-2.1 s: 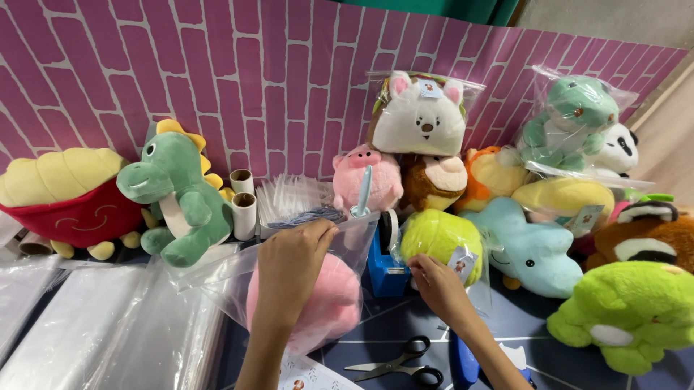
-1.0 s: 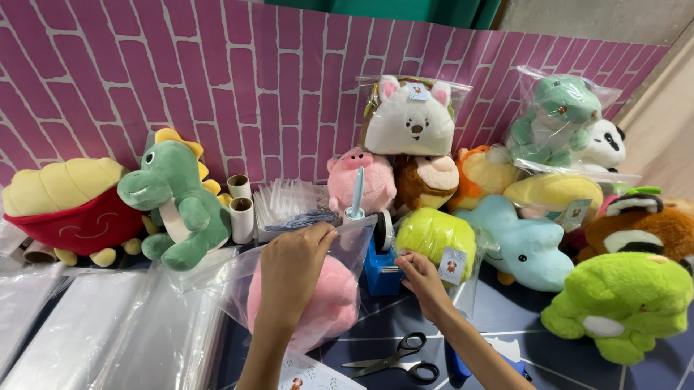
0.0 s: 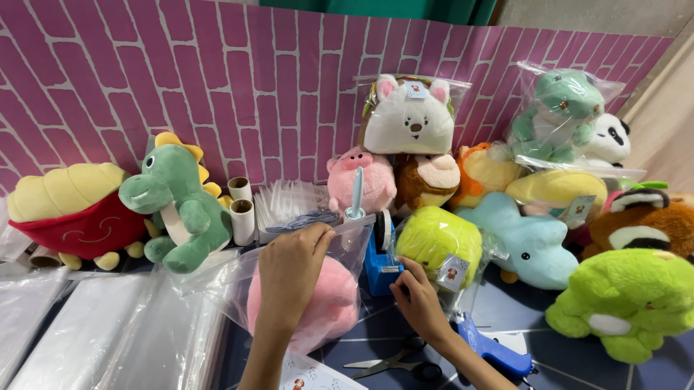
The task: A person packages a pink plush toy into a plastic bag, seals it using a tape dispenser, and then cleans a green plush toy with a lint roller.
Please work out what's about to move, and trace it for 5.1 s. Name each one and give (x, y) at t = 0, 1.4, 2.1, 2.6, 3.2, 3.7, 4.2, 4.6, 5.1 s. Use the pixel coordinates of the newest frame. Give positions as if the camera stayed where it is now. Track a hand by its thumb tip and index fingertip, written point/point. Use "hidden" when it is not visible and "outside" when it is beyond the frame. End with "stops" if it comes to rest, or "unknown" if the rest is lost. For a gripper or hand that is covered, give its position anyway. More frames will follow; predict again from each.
pink plush toy in clear plastic bag: (305, 297) (302, 297) (305, 297) (306, 297) (308, 298) (314, 297) (322, 291) (318, 288) (317, 273)
left hand: (328, 235)/(323, 245) (324, 235)/(324, 244) (328, 235)/(330, 237) (326, 236)/(326, 243) (332, 242)/(328, 241) (335, 244)/(327, 232) (259, 275)/(257, 241) (226, 277)/(225, 268) (245, 274)/(259, 273)
right hand: (394, 286)/(399, 291) (336, 238)/(349, 197) (340, 237)/(336, 213) (353, 235)/(354, 196) (338, 237)/(345, 234) (340, 234)/(344, 232) (350, 219)/(353, 219) (345, 211)/(349, 212) (353, 205)/(354, 204)

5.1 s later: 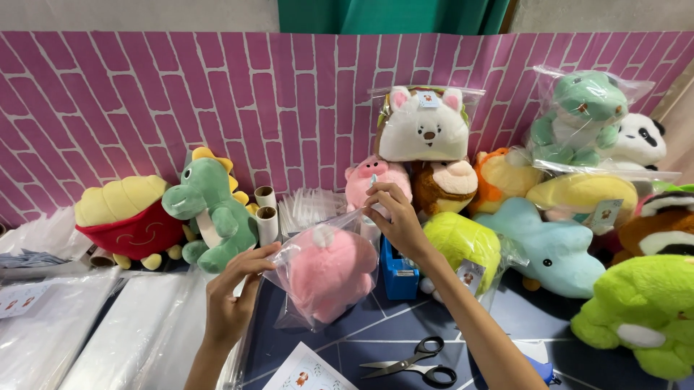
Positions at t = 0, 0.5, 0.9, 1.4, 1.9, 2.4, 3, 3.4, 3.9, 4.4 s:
left hand: (263, 270)/(275, 269) (251, 269)/(273, 270) (274, 256)/(267, 260) (262, 249)/(265, 242) (284, 261)/(278, 266) (281, 259)/(283, 259) stops
right hand: (364, 210)/(365, 208) (365, 212)/(367, 211) (365, 213)/(368, 211) (362, 212)/(363, 211) (377, 209)/(376, 176) (412, 265)/(410, 263) (407, 267)/(409, 269) (404, 261)/(406, 270) (398, 263)/(389, 262) (400, 273)/(401, 258)

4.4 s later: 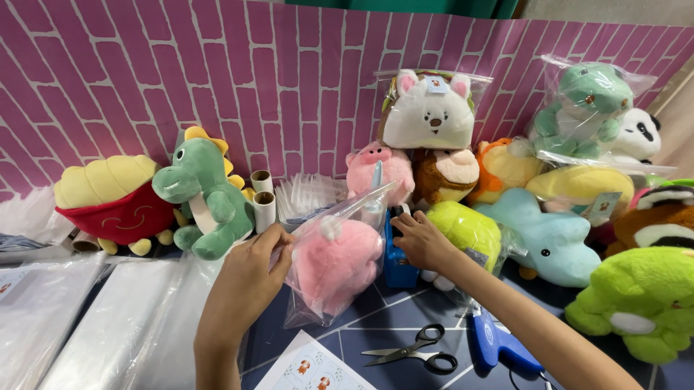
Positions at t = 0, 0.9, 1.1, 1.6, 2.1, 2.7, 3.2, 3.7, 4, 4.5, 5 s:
right hand: (399, 262)/(400, 247) (402, 241)/(398, 241) (400, 243)/(399, 243) (404, 253)/(403, 240) (396, 236)/(400, 233) (404, 229)/(402, 229) (417, 221)/(418, 227) (410, 249)/(411, 248) (412, 257)/(410, 248) (413, 268)/(410, 259) (415, 278)/(406, 271)

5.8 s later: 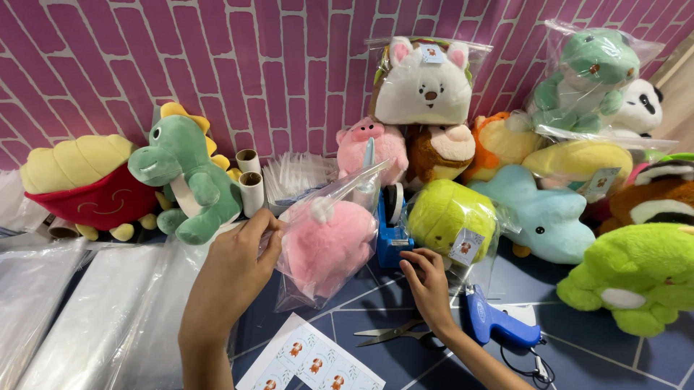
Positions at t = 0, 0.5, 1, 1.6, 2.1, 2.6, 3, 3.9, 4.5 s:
left hand: (277, 238)/(276, 240) (276, 238)/(275, 241) (275, 238)/(276, 239) (277, 238)/(278, 241) (275, 236)/(276, 238) (273, 230)/(281, 225) (272, 233)/(282, 229) (273, 234)/(284, 233) (290, 236)/(285, 234)
right hand: (403, 263)/(400, 254) (398, 248)/(396, 253) (399, 254)/(395, 261) (404, 250)/(407, 258) (403, 264)/(403, 265) (323, 254)/(317, 243) (307, 242)/(311, 193) (291, 230)/(300, 187) (288, 228)/(296, 187)

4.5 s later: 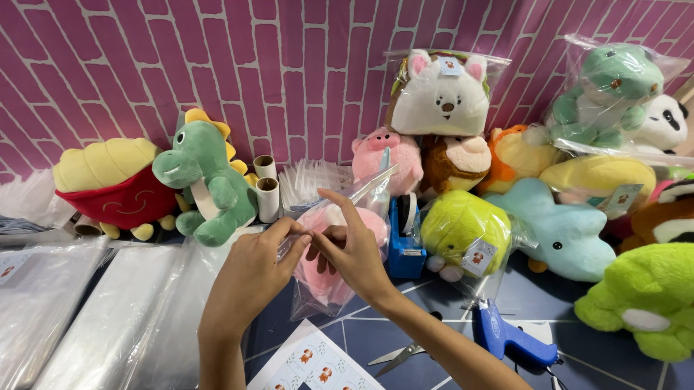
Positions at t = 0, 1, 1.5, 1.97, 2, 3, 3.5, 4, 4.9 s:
pink plush toy in clear plastic bag: (338, 252) (341, 254) (341, 254) (340, 253) (340, 253) (340, 253) (339, 253) (352, 253) (332, 295)
left hand: (309, 243)/(303, 241) (301, 225)/(298, 242) (300, 223)/(303, 237) (298, 223)/(301, 237) (297, 224)/(300, 237) (281, 201)/(309, 210) (278, 204)/(304, 205) (318, 238)/(338, 218) (301, 242)/(312, 217)
right hand: (307, 235)/(316, 195) (311, 237)/(327, 181) (316, 231)/(331, 176) (315, 238)/(328, 179) (312, 238)/(328, 178) (369, 268)/(364, 262) (375, 266)/(366, 266) (395, 256)/(384, 250) (379, 256)/(348, 266)

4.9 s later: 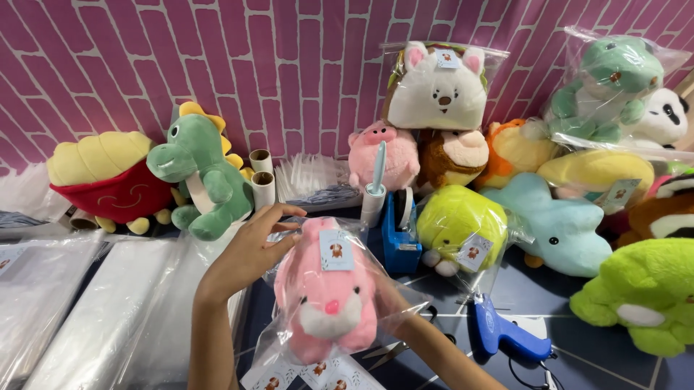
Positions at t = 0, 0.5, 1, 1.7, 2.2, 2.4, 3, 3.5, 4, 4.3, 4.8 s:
pink plush toy in clear plastic bag: (326, 290) (340, 257) (347, 250) (343, 251) (340, 251) (339, 250) (330, 256) (328, 258) (327, 259) (325, 263) (323, 268)
left hand: (295, 238)/(306, 212) (315, 318)/(317, 233) (316, 283)/(320, 248) (306, 285)/(309, 250) (307, 285)/(307, 253) (307, 288)/(306, 249) (296, 294)/(284, 270) (277, 275)/(285, 257) (245, 267)/(263, 242) (285, 256)/(290, 292) (279, 278)/(293, 288)
right hand: (374, 252)/(343, 262) (370, 254)/(342, 274) (379, 254)/(350, 282) (375, 288)/(376, 253) (357, 304)/(363, 249) (356, 300)/(358, 272) (355, 305)/(367, 240) (355, 305)/(364, 244) (356, 307)/(364, 242) (354, 310)/(358, 246) (357, 320)/(364, 249)

